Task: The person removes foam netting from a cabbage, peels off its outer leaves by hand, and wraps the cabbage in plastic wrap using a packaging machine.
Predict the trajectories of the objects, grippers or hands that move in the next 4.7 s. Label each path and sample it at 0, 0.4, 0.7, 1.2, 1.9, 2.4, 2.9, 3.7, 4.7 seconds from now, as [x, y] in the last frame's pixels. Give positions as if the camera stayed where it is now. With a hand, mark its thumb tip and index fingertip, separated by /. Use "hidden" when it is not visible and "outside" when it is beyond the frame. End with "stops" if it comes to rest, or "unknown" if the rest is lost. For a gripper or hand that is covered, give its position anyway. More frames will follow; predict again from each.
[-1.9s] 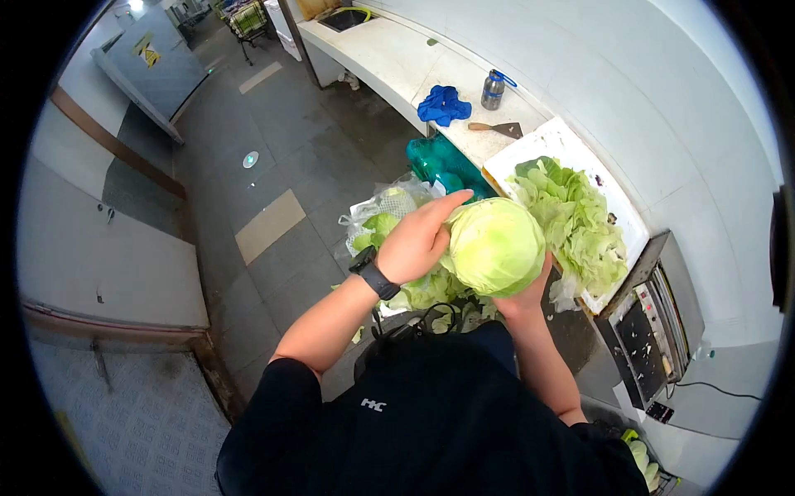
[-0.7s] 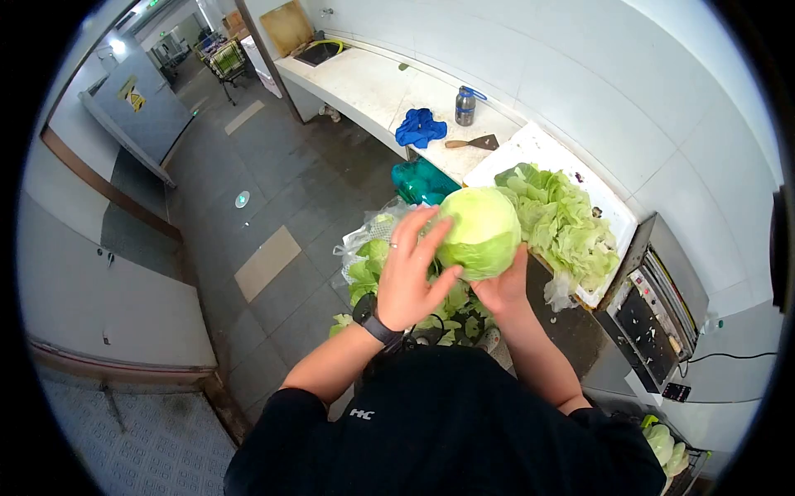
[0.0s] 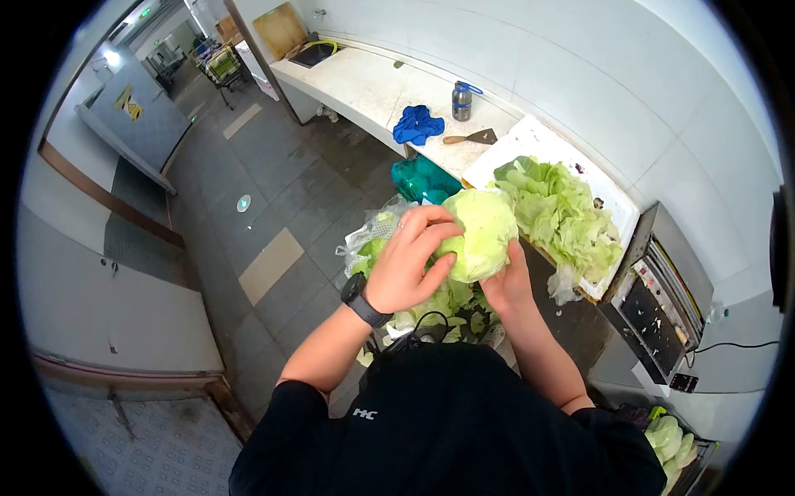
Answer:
green cabbage head: [477, 234] [472, 230] [472, 228] [483, 220] [484, 207] [463, 230] [472, 233] [469, 233] [444, 245]
large cabbage leaf: hidden hidden [428, 245] [420, 259] [416, 256] [417, 206] [414, 206] hidden hidden
left hand: [452, 255]/[450, 239] [425, 251]/[431, 242] [421, 244]/[430, 229] [397, 282]/[399, 275] [388, 258]/[408, 241] [424, 222]/[420, 201] [423, 220]/[419, 197] [437, 269]/[428, 220] [416, 277]/[403, 256]
right hand: [518, 231]/[490, 215] [518, 225]/[482, 212] [518, 222]/[478, 208] [530, 216]/[482, 199] [527, 209]/[483, 186] [498, 233]/[484, 203] [509, 231]/[480, 209] [514, 222]/[474, 207] [487, 226]/[444, 228]

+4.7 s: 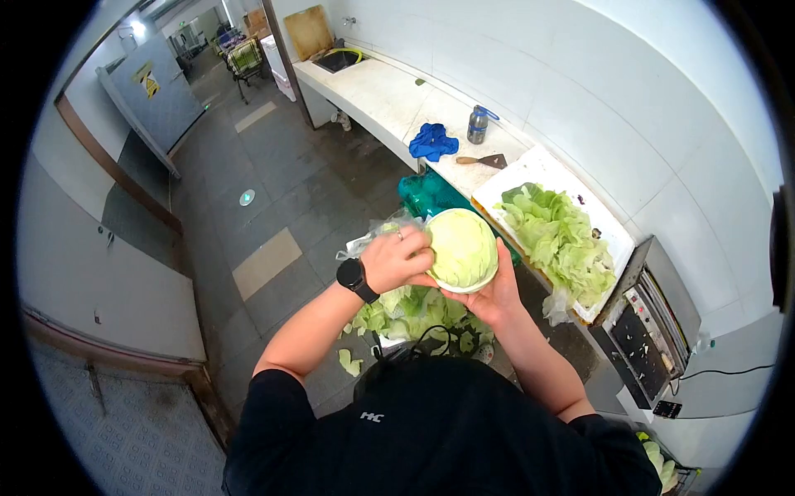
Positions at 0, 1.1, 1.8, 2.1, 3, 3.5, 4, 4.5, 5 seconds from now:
green cabbage head: [461, 249] [600, 306] [652, 339] [653, 339] [652, 339] [654, 341] [655, 346] [659, 348] [654, 335]
torn cabbage leaf: hidden hidden hidden hidden hidden [633, 333] [636, 329] [616, 292] hidden
left hand: [432, 277]/[424, 254] [597, 313]/[591, 262] [648, 345]/[655, 314] [648, 338]/[653, 318] [640, 325]/[642, 319] [637, 325]/[637, 320] [640, 326]/[640, 315] [618, 295]/[616, 287] [645, 326]/[651, 314]
right hand: [501, 236]/[460, 235] [610, 321]/[618, 301] [644, 354]/[665, 332] [644, 354]/[667, 331] [643, 353]/[665, 333] [644, 357]/[666, 333] [645, 360]/[668, 342] [649, 362]/[672, 339] [647, 351]/[668, 326]

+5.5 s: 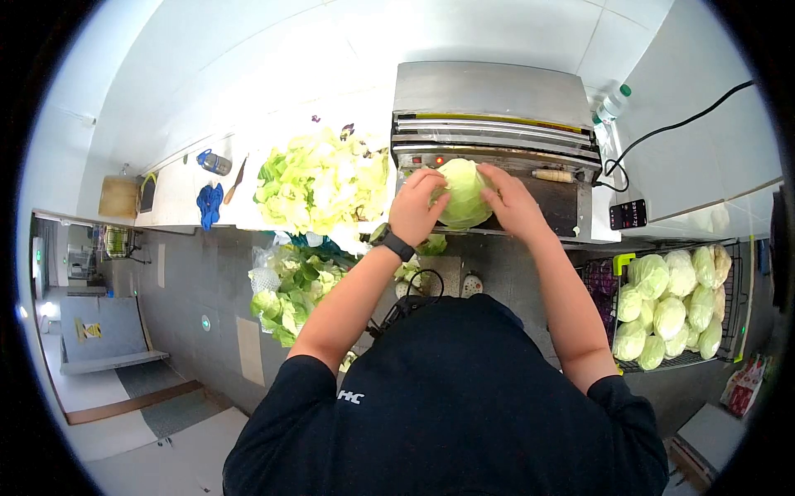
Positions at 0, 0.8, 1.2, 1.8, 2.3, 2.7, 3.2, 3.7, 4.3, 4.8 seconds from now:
green cabbage head: [462, 193] [468, 194] [464, 192] [455, 191] [469, 185] [474, 189] [478, 191] [477, 190] [475, 189] [457, 187]
torn cabbage leaf: hidden hidden [456, 226] [415, 218] hidden hidden hidden hidden hidden hidden
left hand: [446, 194]/[444, 177] [453, 201]/[466, 189] [434, 223]/[449, 213] [400, 239]/[406, 230] [334, 253]/[327, 236] [448, 184]/[443, 175] [449, 192]/[444, 182] [436, 201]/[436, 195] [432, 205]/[428, 198] [453, 218]/[454, 182]
right hand: [482, 193]/[482, 162] [483, 188]/[481, 164] [475, 194]/[483, 160] [457, 210]/[476, 159] [470, 198]/[496, 154] [475, 204]/[497, 158] [482, 208]/[500, 158] [481, 207]/[500, 158] [479, 205]/[499, 156] [461, 167]/[464, 146]

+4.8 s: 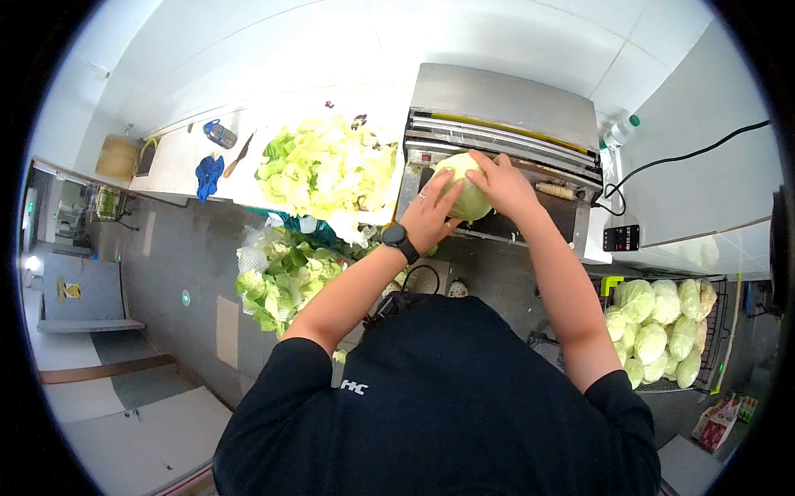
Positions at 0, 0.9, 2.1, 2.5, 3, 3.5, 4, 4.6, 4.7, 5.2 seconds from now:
green cabbage head: [465, 187] [479, 196] [478, 196] [480, 194] [478, 191] [478, 192] [479, 188] [488, 196] stops
left hand: [457, 217]/[464, 182] [453, 215]/[467, 184] [455, 216]/[465, 183] [459, 211]/[470, 174] [455, 208]/[469, 185] [454, 205]/[464, 201] [391, 209]/[397, 206] [471, 213]/[463, 163] [473, 214]/[468, 169] [457, 206]/[456, 181]
right hand: [471, 169]/[476, 150] [486, 175]/[497, 163] [488, 175]/[499, 163] [492, 176]/[501, 164] [488, 170]/[504, 169] [490, 171]/[498, 154] [478, 185]/[507, 160] [482, 203]/[521, 174] [486, 206]/[526, 178] [479, 211]/[522, 175]

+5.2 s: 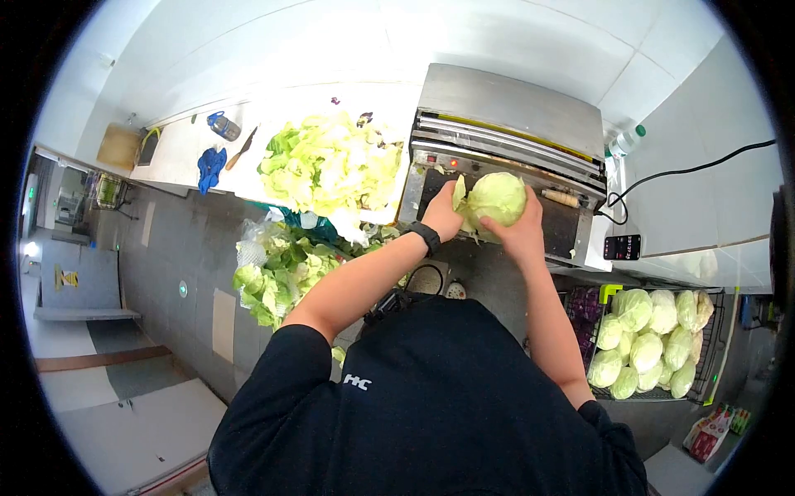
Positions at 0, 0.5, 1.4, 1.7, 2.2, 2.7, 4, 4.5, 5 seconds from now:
green cabbage head: [497, 202] [505, 202] [510, 206] [507, 207] [508, 209] [473, 205] stops
torn cabbage leaf: [461, 198] [471, 202] [476, 209] [470, 235] hidden hidden hidden hidden hidden
left hand: [462, 209]/[461, 183] [478, 218]/[476, 197] [483, 224]/[481, 198] [481, 220]/[483, 209] [387, 215]/[397, 200] [423, 221]/[430, 198] [444, 191]/[465, 188] [445, 192]/[459, 190] [439, 192]/[443, 189]
right hand: [484, 215]/[528, 181] [497, 208]/[533, 181] [503, 213]/[539, 188] [498, 217]/[537, 186] [504, 223]/[535, 189] [466, 221]/[498, 176] [462, 230]/[483, 173] stops

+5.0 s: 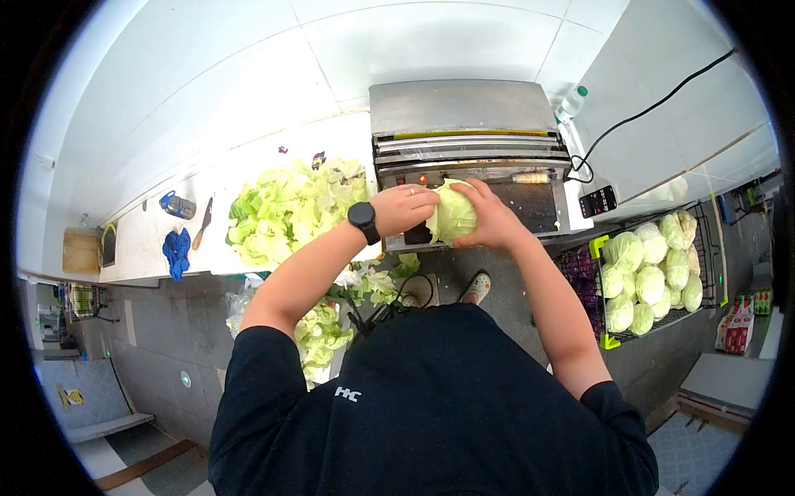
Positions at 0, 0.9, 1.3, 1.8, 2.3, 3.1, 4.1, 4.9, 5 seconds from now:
green cabbage head: [453, 211] [459, 206] [455, 206] [457, 207] [459, 208] [465, 212] [485, 210] stops
pale cabbage leaf piece: hidden hidden [427, 205] [427, 206] [432, 191] [419, 190] [439, 177] stops
left hand: [423, 211]/[426, 207] [420, 219]/[443, 192] [431, 211]/[440, 190] [434, 212]/[435, 193] [434, 202]/[428, 187] [437, 200]/[431, 198] [456, 192]/[455, 186] stops
right hand: [461, 243]/[455, 182] [463, 234]/[461, 177] [460, 233]/[459, 180] [461, 233]/[460, 179] [456, 235]/[462, 186] [460, 241]/[471, 194] [479, 231]/[505, 188] stops

